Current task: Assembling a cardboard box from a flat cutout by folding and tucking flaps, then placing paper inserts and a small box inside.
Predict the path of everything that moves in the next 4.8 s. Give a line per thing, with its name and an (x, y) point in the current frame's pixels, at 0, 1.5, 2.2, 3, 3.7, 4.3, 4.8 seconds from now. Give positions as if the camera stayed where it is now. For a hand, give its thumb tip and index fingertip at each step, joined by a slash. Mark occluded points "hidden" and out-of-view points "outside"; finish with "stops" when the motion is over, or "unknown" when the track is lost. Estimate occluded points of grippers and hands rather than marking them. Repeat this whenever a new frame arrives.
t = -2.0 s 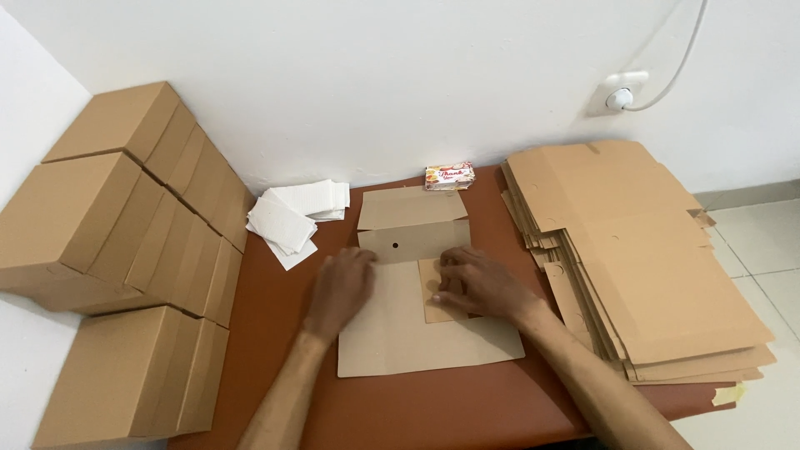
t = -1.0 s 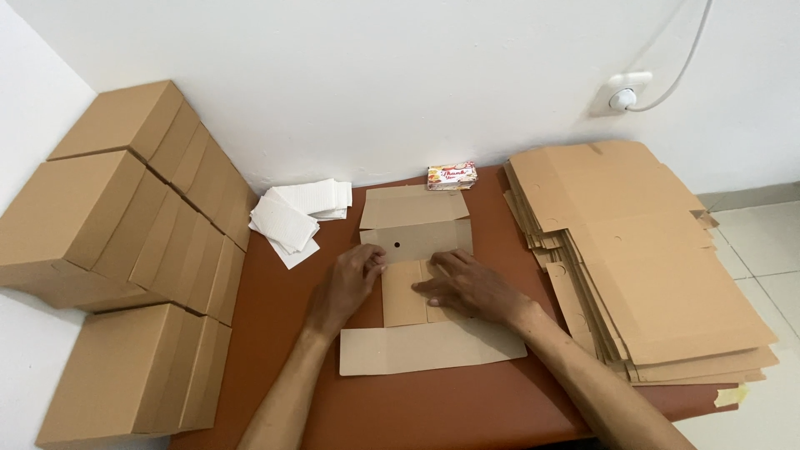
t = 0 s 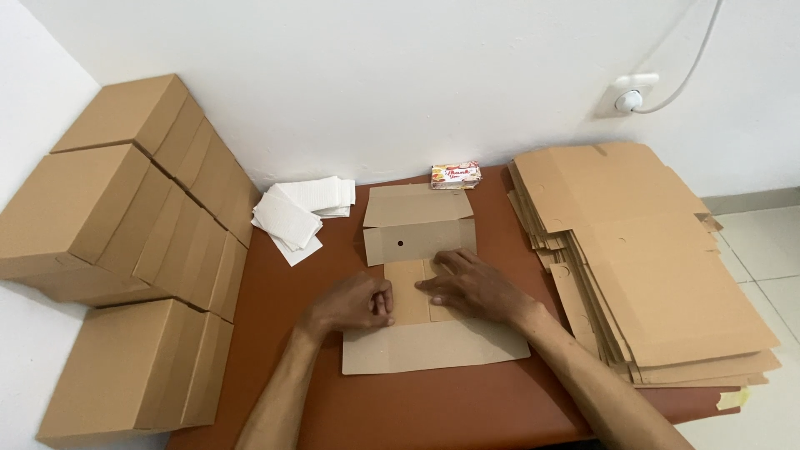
brown cardboard box cutout with round hole: (422, 283) (424, 266) (421, 265) (424, 262) (423, 267) (425, 284) (421, 283)
left hand: (388, 323)/(387, 313) (413, 333)/(413, 313) (444, 304)/(444, 260) (438, 303)/(435, 263) (408, 302)/(399, 317) (401, 339)/(400, 339) (372, 308)/(371, 302)
right hand: (430, 298)/(422, 288) (466, 263)/(477, 283) (450, 300)/(462, 269) (486, 319)/(472, 273) (520, 324)/(489, 284) (529, 338)/(493, 316) (467, 332)/(478, 299)

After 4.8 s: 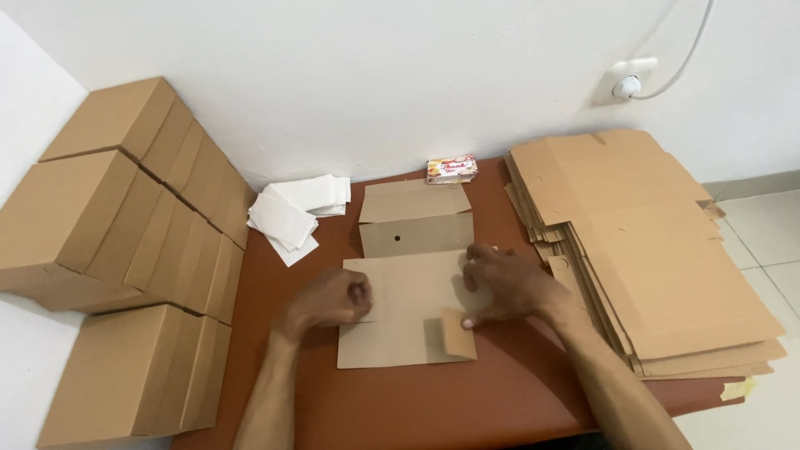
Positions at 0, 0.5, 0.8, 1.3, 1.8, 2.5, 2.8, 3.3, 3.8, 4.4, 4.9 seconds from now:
brown cardboard box cutout with round hole: (419, 280) (418, 279) (419, 278) (418, 278) (418, 277) (418, 277) (416, 292) (429, 263) (474, 206) (478, 217) (476, 226)
left hand: (370, 307)/(370, 300) (351, 296)/(341, 294) (383, 320)/(383, 309) (381, 340)/(378, 308) (379, 368)/(383, 331) (393, 377)/(381, 334) (398, 368)/(370, 355) (388, 319)/(380, 311) (388, 276)/(389, 231) (448, 308)/(445, 264) (425, 293)/(426, 290)
right hand: (466, 328)/(476, 294) (456, 333)/(471, 294) (458, 331)/(455, 284) (457, 328)/(418, 332) (455, 331)/(418, 332) (448, 258)/(451, 227) (450, 244)/(451, 223) (490, 219)/(490, 209) (537, 204)/(537, 195) (531, 217)/(528, 196) (493, 239)/(493, 220)

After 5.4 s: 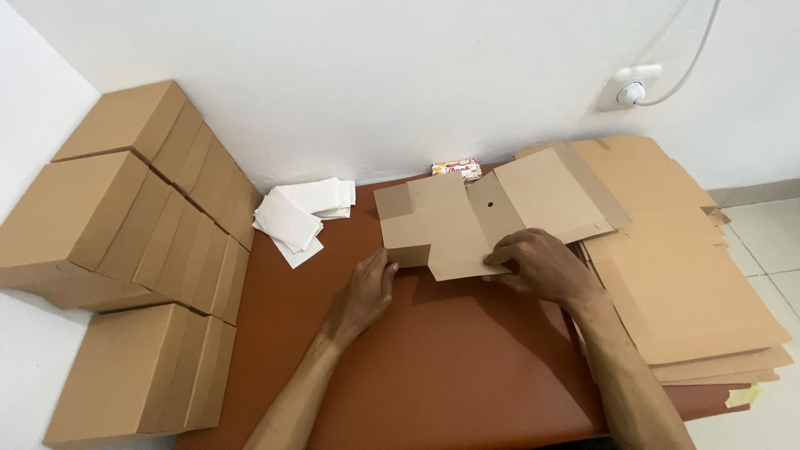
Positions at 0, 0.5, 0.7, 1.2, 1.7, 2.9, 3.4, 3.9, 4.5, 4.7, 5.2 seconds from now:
brown cardboard box cutout with round hole: (481, 225) (481, 223) (480, 224) (487, 232) (491, 238) (492, 238) (489, 241) stops
left hand: (391, 266)/(395, 271) (391, 270)/(397, 273) (390, 272)/(395, 277) (401, 279)/(395, 291) (403, 280)/(391, 295) (412, 283)/(412, 269) (422, 277)/(427, 274) (420, 283)/(426, 279) (428, 304)/(436, 277) stops
right hand: (493, 281)/(488, 266) (491, 271)/(493, 260) (489, 264)/(491, 258) (486, 255)/(480, 252) (478, 258)/(480, 257) (468, 276)/(469, 267) (435, 288)/(437, 289) (435, 288)/(445, 292) (437, 289)/(447, 291) (436, 289)/(449, 290) (440, 286)/(448, 284)

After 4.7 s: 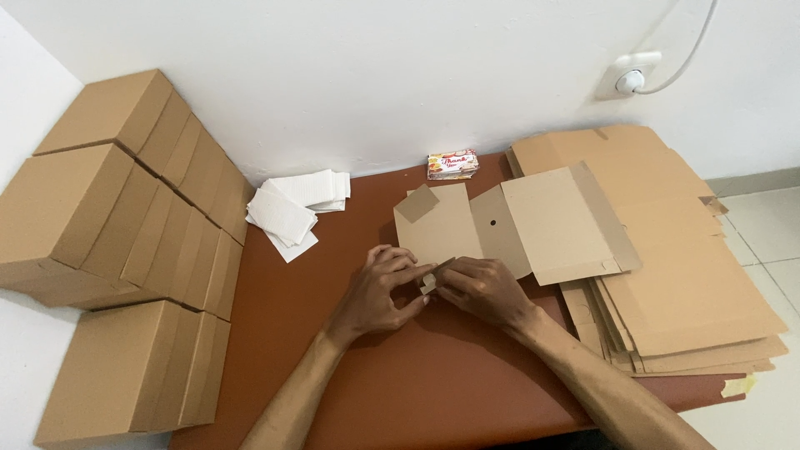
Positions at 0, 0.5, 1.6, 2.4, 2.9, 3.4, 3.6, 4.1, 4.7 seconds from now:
brown cardboard box cutout with round hole: (485, 235) (481, 233) (476, 229) (462, 229) (460, 232) (459, 231) (461, 232) (434, 237) (431, 233)
left hand: (428, 300)/(432, 271) (427, 294)/(433, 272) (424, 287)/(426, 278) (407, 276)/(403, 276) (437, 281)/(445, 275) (438, 286)/(438, 289) (437, 287)/(436, 292) (443, 282)/(440, 289) (430, 274)/(429, 292)
right hand: (432, 283)/(445, 285) (436, 281)/(444, 279) (437, 272)/(438, 278) (462, 268)/(463, 250) (494, 272)/(494, 269) (494, 270)/(494, 265) (497, 271)/(497, 265) (447, 270)/(444, 266) (451, 270)/(443, 275)

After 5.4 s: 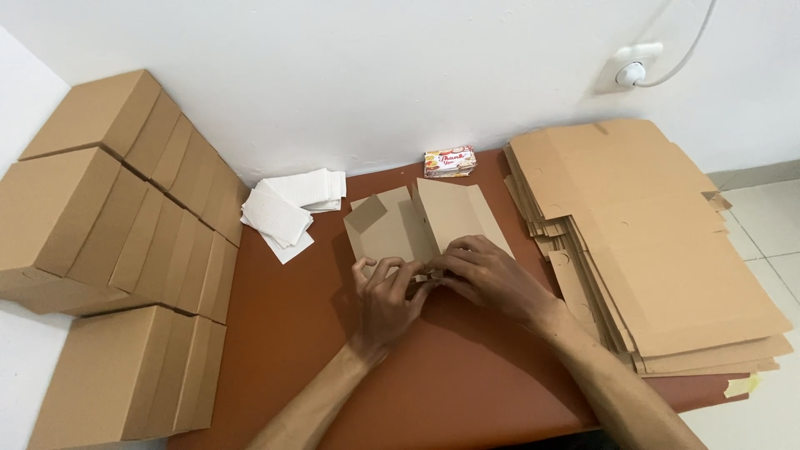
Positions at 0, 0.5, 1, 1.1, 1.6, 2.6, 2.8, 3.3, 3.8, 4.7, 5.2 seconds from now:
brown cardboard box cutout with round hole: (422, 230) (422, 229) (426, 231) (426, 230) (424, 229) (410, 253) (408, 256) (406, 261) (420, 258) (429, 249) (418, 250)
left hand: (427, 278)/(423, 267) (427, 278)/(422, 266) (427, 288)/(429, 264) (428, 282)/(430, 266) (423, 276)/(427, 275) (373, 255)/(380, 230) (352, 236)/(360, 226) (359, 243)/(370, 265) (406, 302)/(407, 292) (390, 298)/(412, 284) (420, 315)/(418, 310)
right hand: (440, 279)/(435, 269) (440, 271)/(438, 271) (438, 268)/(442, 276) (439, 268)/(442, 274) (441, 267)/(443, 275) (443, 273)/(447, 271) (412, 316)/(419, 293) (438, 311)/(452, 302) (445, 265)/(449, 250) (456, 283)/(449, 282) (432, 282)/(426, 280)

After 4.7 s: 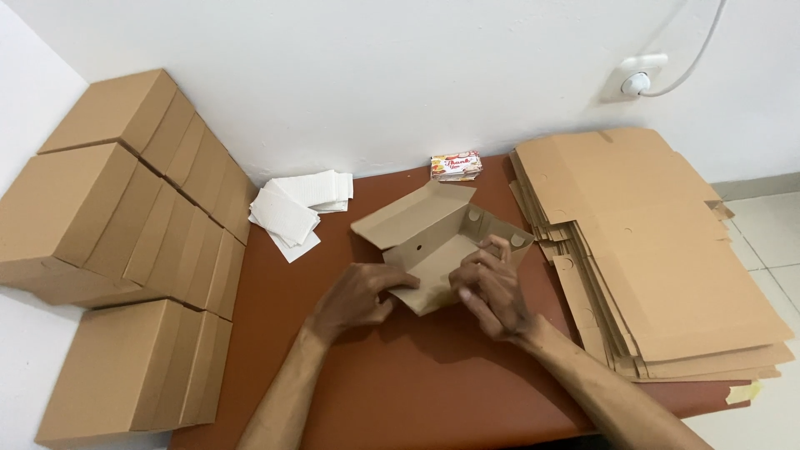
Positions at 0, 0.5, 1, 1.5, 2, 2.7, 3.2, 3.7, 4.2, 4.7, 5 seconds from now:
brown cardboard box cutout with round hole: (435, 250) (424, 251) (403, 250) (403, 254) (403, 254) (407, 244) (407, 240) (413, 236) (418, 233) stops
left hand: (395, 298)/(417, 285) (424, 316)/(422, 311) (444, 306)/(432, 308) (452, 297)/(436, 310) (448, 292)/(435, 307) (441, 284)/(438, 278) (430, 282)/(425, 260) (409, 291)/(420, 271) (397, 262)/(393, 265) (413, 282)/(424, 274) (416, 274)/(425, 260)
right hand: (461, 284)/(454, 284) (437, 283)/(431, 281) (454, 284)/(435, 277) (456, 277)/(451, 274) (457, 273)/(448, 276) (459, 291)/(459, 276) (459, 278)/(459, 273) (440, 282)/(445, 268) (460, 256)/(461, 256) (440, 280)/(441, 282) (442, 277)/(445, 278)

